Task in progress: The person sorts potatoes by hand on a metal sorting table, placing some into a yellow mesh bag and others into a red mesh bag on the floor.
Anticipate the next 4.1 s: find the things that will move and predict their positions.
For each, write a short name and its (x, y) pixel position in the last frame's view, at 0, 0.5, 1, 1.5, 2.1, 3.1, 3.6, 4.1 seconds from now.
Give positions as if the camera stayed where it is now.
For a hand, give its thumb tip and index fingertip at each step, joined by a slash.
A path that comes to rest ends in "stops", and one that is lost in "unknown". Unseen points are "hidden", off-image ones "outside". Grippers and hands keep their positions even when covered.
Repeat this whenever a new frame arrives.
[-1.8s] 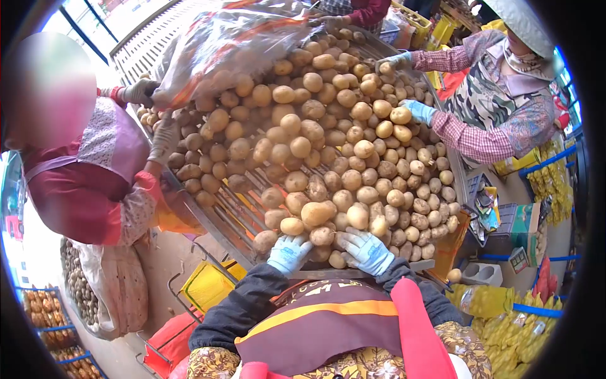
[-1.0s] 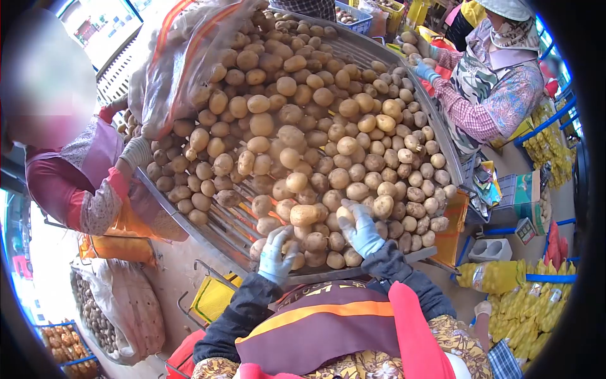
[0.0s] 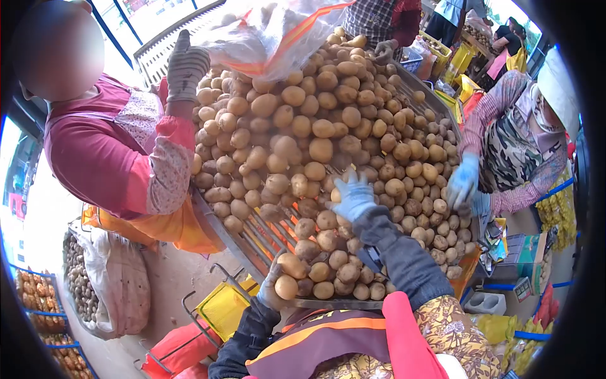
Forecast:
round pale potato: (286, 287) (278, 274) (282, 277) (282, 278) (290, 278) (220, 326) hidden hidden
oval pale potato: (293, 266) (282, 250) (287, 254) (284, 255) (287, 252) hidden hidden hidden
large golden potato: hidden hidden (324, 160) (338, 187) (333, 231) (347, 249) (251, 333) hidden
left hand: (278, 265)/(290, 253) (269, 252)/(286, 244) (272, 253)/(292, 248) (270, 253)/(292, 248) (269, 253)/(298, 241) (205, 324)/(205, 318) (220, 326)/(237, 319) (212, 290)/(200, 276)
right hand: (328, 206)/(337, 182) (307, 154)/(318, 135) (321, 170)/(328, 148) (342, 174)/(327, 177) (348, 208)/(323, 223) (355, 228)/(339, 239) (292, 271)/(289, 268) (324, 280)/(318, 257)

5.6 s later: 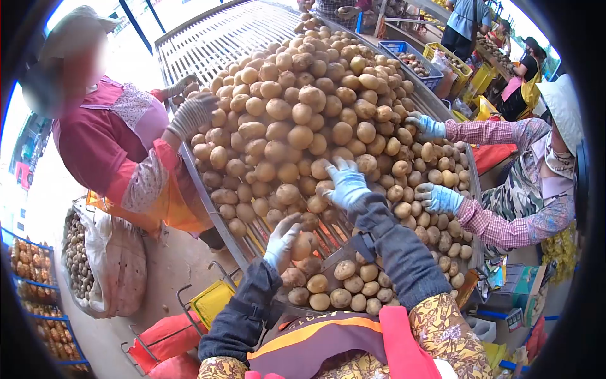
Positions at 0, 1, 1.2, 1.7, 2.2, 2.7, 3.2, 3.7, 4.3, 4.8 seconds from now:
smooth yellow potato: (302, 245) (326, 299) (333, 304) (312, 301) (308, 316) (224, 324) hidden hidden hidden hidden
tan potato: hidden (408, 247) (378, 260) (317, 276) (329, 296) (227, 308) hidden hidden hidden hidden
oval tan potato: hidden hidden hidden hidden (314, 272) (314, 272) (270, 287) (224, 298) hidden hidden
blemished brown potato: hidden hidden hidden hidden hidden (282, 239) (282, 239) (282, 239) (282, 239) (297, 275)
left hand: (297, 225)/(298, 216) (333, 280)/(338, 265) (338, 281)/(347, 265) (298, 268)/(328, 272) (307, 294)/(326, 289) (222, 309)/(219, 295) (310, 281)/(312, 260) (212, 284)/(227, 279) (242, 291)/(226, 279) (307, 297)/(292, 266)
right hand: (321, 192)/(327, 163) (403, 246)/(409, 237) (385, 253)/(374, 252) (341, 236)/(360, 214) (334, 310)/(339, 283) (356, 276)/(362, 256) (339, 265)/(353, 246) (307, 287)/(299, 268) (287, 285)/(279, 270) (315, 267)/(307, 262)

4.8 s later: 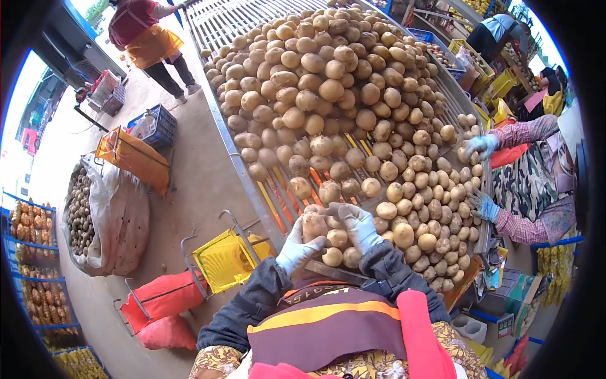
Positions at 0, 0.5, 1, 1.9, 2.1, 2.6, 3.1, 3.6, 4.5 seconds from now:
blemished brown potato: (313, 226) (299, 213) (317, 214) hidden hidden hidden hidden hidden hidden
left hand: (326, 241)/(313, 210) (321, 229)/(304, 200) (319, 257)/(315, 231) (334, 221)/(337, 218) (335, 223)/(330, 212) (368, 221)/(376, 198) (365, 265)/(383, 241) (392, 259)/(407, 246) (421, 230)/(418, 227)
right hand: (339, 209)/(328, 206) (361, 220)/(363, 205) (370, 240)/(373, 221) (394, 248)/(399, 235) (413, 261)/(418, 248) (404, 267)/(405, 253) (423, 258)/(432, 250) (444, 238)/(445, 230) (434, 212)/(447, 202)

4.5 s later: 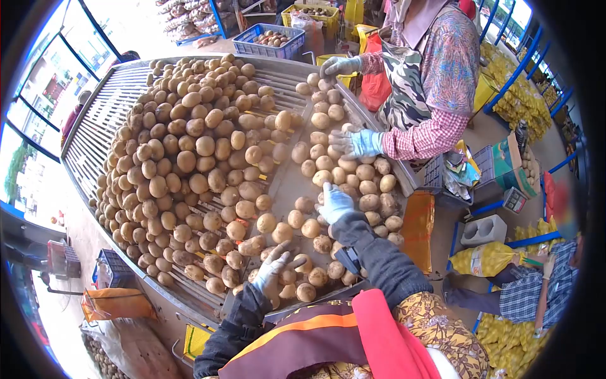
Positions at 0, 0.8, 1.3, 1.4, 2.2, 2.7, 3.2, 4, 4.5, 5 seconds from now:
handful of potatoes: hidden (304, 148) (277, 173) (276, 175) (274, 228) (286, 182) (281, 198) (290, 195) (269, 254) outside
left hand: (286, 252)/(292, 244) (314, 163)/(305, 149) (277, 171)/(286, 170) (276, 174)/(287, 171) (264, 225)/(278, 220) (282, 162)/(292, 164) (276, 184)/(286, 182) (271, 180)/(288, 189) (230, 249)/(255, 235) outside/(210, 377)
right hand: (316, 208)/(324, 187) (344, 168)/(348, 159) (334, 156)/(329, 146) (325, 144)/(317, 132) (327, 150)/(329, 140) (291, 165)/(292, 151) (322, 173)/(321, 171) (287, 180)/(288, 179) (284, 227)/(267, 237) (199, 373)/(210, 375)

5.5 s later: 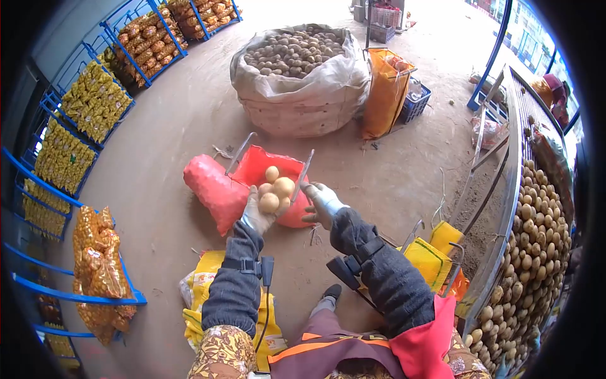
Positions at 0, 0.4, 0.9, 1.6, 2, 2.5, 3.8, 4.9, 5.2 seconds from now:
handful of potatoes: (275, 192) (281, 180) hidden hidden hidden hidden hidden hidden hidden
left hand: (252, 190)/(270, 190) (335, 259)/(337, 260) (487, 329)/(491, 315) outside/(468, 373) outside/(474, 372) outside outside/(498, 373) outside outside
right hand: (305, 188)/(308, 190) (398, 311)/(395, 311) outside outside outside (491, 376)/(495, 375) (493, 378)/(490, 376) outside outside

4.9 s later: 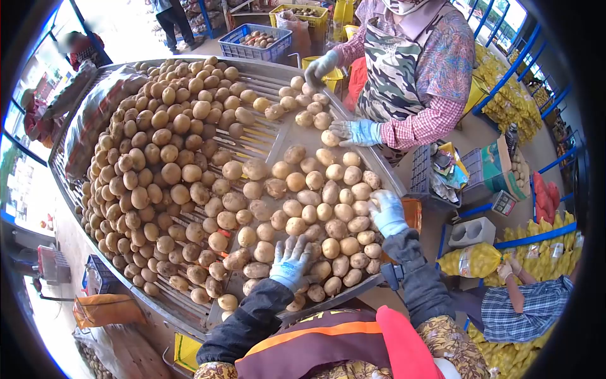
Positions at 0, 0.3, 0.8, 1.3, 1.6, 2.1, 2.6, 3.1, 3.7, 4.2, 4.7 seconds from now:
left hand: (312, 277)/(307, 244) (316, 273)/(308, 240) (322, 279)/(325, 245) (309, 288)/(314, 257) (304, 294)/(307, 266) (328, 265)/(328, 245) (302, 249)/(312, 247) (310, 258)/(319, 259) (309, 254)/(320, 260) (325, 260)/(330, 259) (334, 264)/(328, 240)
right hand: (370, 204)/(374, 195) (334, 185)/(329, 168) (364, 246)/(362, 228) (369, 214)/(376, 201) (343, 222)/(350, 207) (365, 223)/(383, 210) (310, 252)/(321, 253) (324, 262)/(323, 270) (321, 268)/(326, 266) (343, 263)/(340, 272) (365, 269)/(374, 246)

